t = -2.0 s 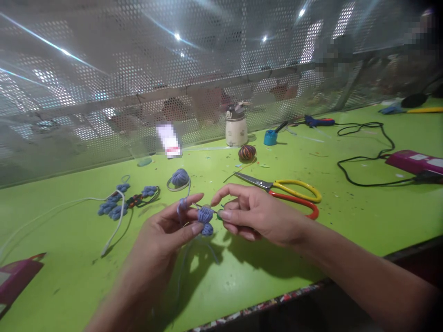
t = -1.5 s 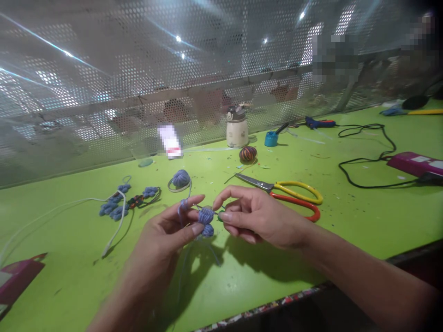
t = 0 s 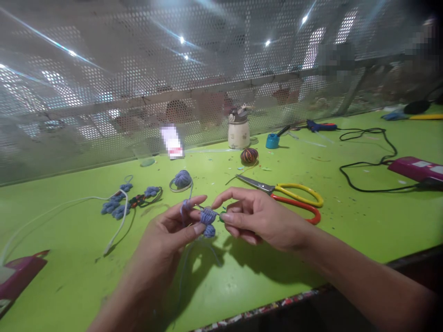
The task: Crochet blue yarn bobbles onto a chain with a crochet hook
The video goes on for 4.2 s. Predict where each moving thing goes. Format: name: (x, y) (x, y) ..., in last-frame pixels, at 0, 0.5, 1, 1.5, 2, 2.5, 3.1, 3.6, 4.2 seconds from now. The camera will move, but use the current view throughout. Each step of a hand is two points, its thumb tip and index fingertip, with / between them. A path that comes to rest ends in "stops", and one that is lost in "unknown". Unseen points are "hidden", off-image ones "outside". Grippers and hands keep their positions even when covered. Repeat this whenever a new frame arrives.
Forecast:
blue crocheted bobble piece: (208, 222) (209, 220) (209, 224) (205, 220) (200, 219) (197, 219) (195, 225) (199, 224) (202, 222)
left hand: (210, 222)/(204, 199) (213, 219)/(209, 199) (213, 217)/(210, 200) (204, 209)/(195, 190) (199, 209)/(191, 195) (198, 210)/(190, 198) (200, 215)/(193, 200) (202, 216)/(193, 198) (203, 215)/(194, 197)
right hand: (219, 217)/(213, 212) (219, 216)/(204, 209) (218, 221)/(205, 214) (211, 215)/(204, 202) (217, 216)/(207, 201) (222, 213)/(211, 210) (223, 214)/(212, 214) stops

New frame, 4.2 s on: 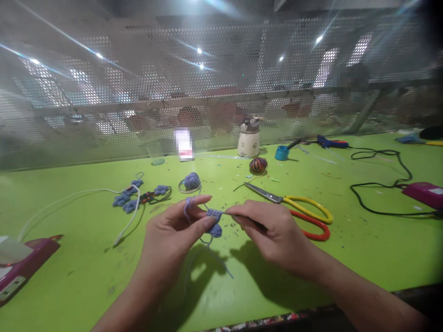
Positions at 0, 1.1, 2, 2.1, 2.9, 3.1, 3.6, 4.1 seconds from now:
green-handled crochet hook: (234, 215) (233, 217) (232, 227) (231, 225) (228, 222) (226, 223) (228, 218) (233, 216)
blue crocheted bobble piece: (215, 223) (208, 225) (207, 241) (206, 237) (213, 231) (214, 231) (218, 229) (205, 230)
left hand: (216, 217)/(208, 198) (213, 217)/(207, 207) (215, 232)/(210, 228) (215, 231)/(208, 228) (219, 222)/(197, 177) (219, 224)/(202, 177) (221, 218)/(198, 178) (210, 218)/(196, 179)
right hand: (238, 220)/(223, 217) (244, 220)/(230, 220) (240, 229)/(229, 230) (239, 227)/(228, 227) (232, 227)/(224, 228) (226, 226)/(222, 229) (229, 221)/(227, 223) (238, 222)/(231, 221)

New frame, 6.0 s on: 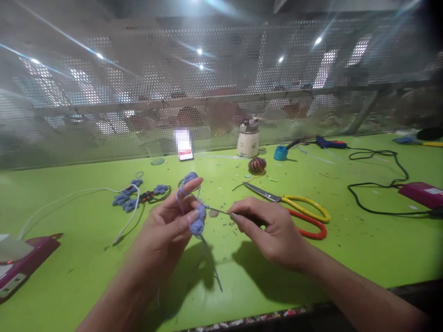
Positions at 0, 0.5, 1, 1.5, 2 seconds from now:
blue crocheted bobble piece: (199, 221) (215, 234) (218, 237) (208, 232) (219, 233)
left hand: (203, 210)/(199, 182) (219, 224)/(222, 192) (219, 225)/(215, 192) (213, 225)/(209, 230) (224, 224)/(202, 176)
right hand: (235, 218)/(230, 220) (227, 216)/(229, 222) (231, 216)/(231, 221) (236, 222)/(235, 227) (222, 220)/(214, 214)

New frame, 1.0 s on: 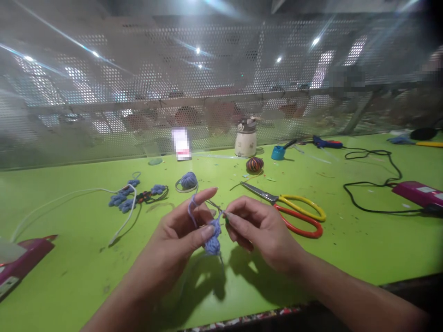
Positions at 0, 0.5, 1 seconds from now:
blue crocheted bobble piece: (213, 238) (204, 233) (215, 233)
left hand: (214, 226)/(211, 192) (209, 225)/(204, 231) (220, 225)/(198, 177)
right hand: (227, 217)/(227, 221) (231, 223)/(230, 227) (218, 220)/(210, 214)

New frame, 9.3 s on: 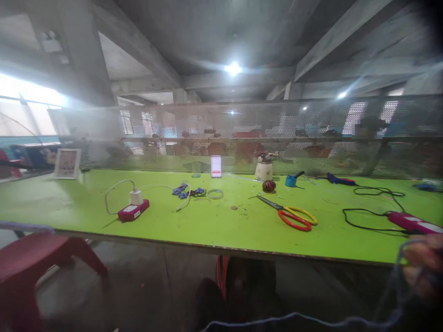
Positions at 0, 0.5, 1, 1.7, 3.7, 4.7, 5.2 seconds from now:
green-handled crochet hook: hidden (317, 244) (283, 219) (254, 171) (247, 182) stops
blue crocheted bobble piece: hidden (336, 279) (291, 224) (260, 186) (253, 196) stops
small blue yarn ball: hidden (219, 185) (240, 162) stops

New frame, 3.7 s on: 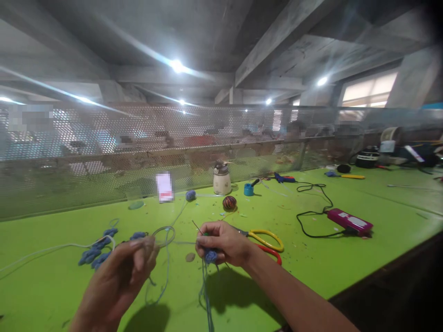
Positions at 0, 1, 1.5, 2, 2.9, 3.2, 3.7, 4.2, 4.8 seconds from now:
green-handled crochet hook: (200, 231) (204, 231) (202, 235) (201, 235) (202, 235) (203, 235) (204, 235) (200, 239) (198, 244)
blue crocheted bobble piece: (211, 256) (213, 255) (212, 261) (211, 262) (211, 262) (211, 263) (211, 260) (208, 266) (207, 271)
left hand: (147, 237)/(139, 269) (147, 242)/(139, 279) (152, 246)/(164, 266) (153, 242)/(169, 240) (164, 248)/(170, 274) (180, 249)/(178, 259) (185, 258)/(179, 275) (184, 263)/(174, 295) (168, 247)/(182, 242)
right hand: (198, 242)/(202, 242) (200, 240)/(203, 241) (199, 244)/(202, 245) (197, 245)/(201, 246) (198, 246)/(201, 246) (198, 246)/(202, 246) (197, 245)/(201, 245) (195, 251)/(199, 250) (193, 255)/(198, 254)

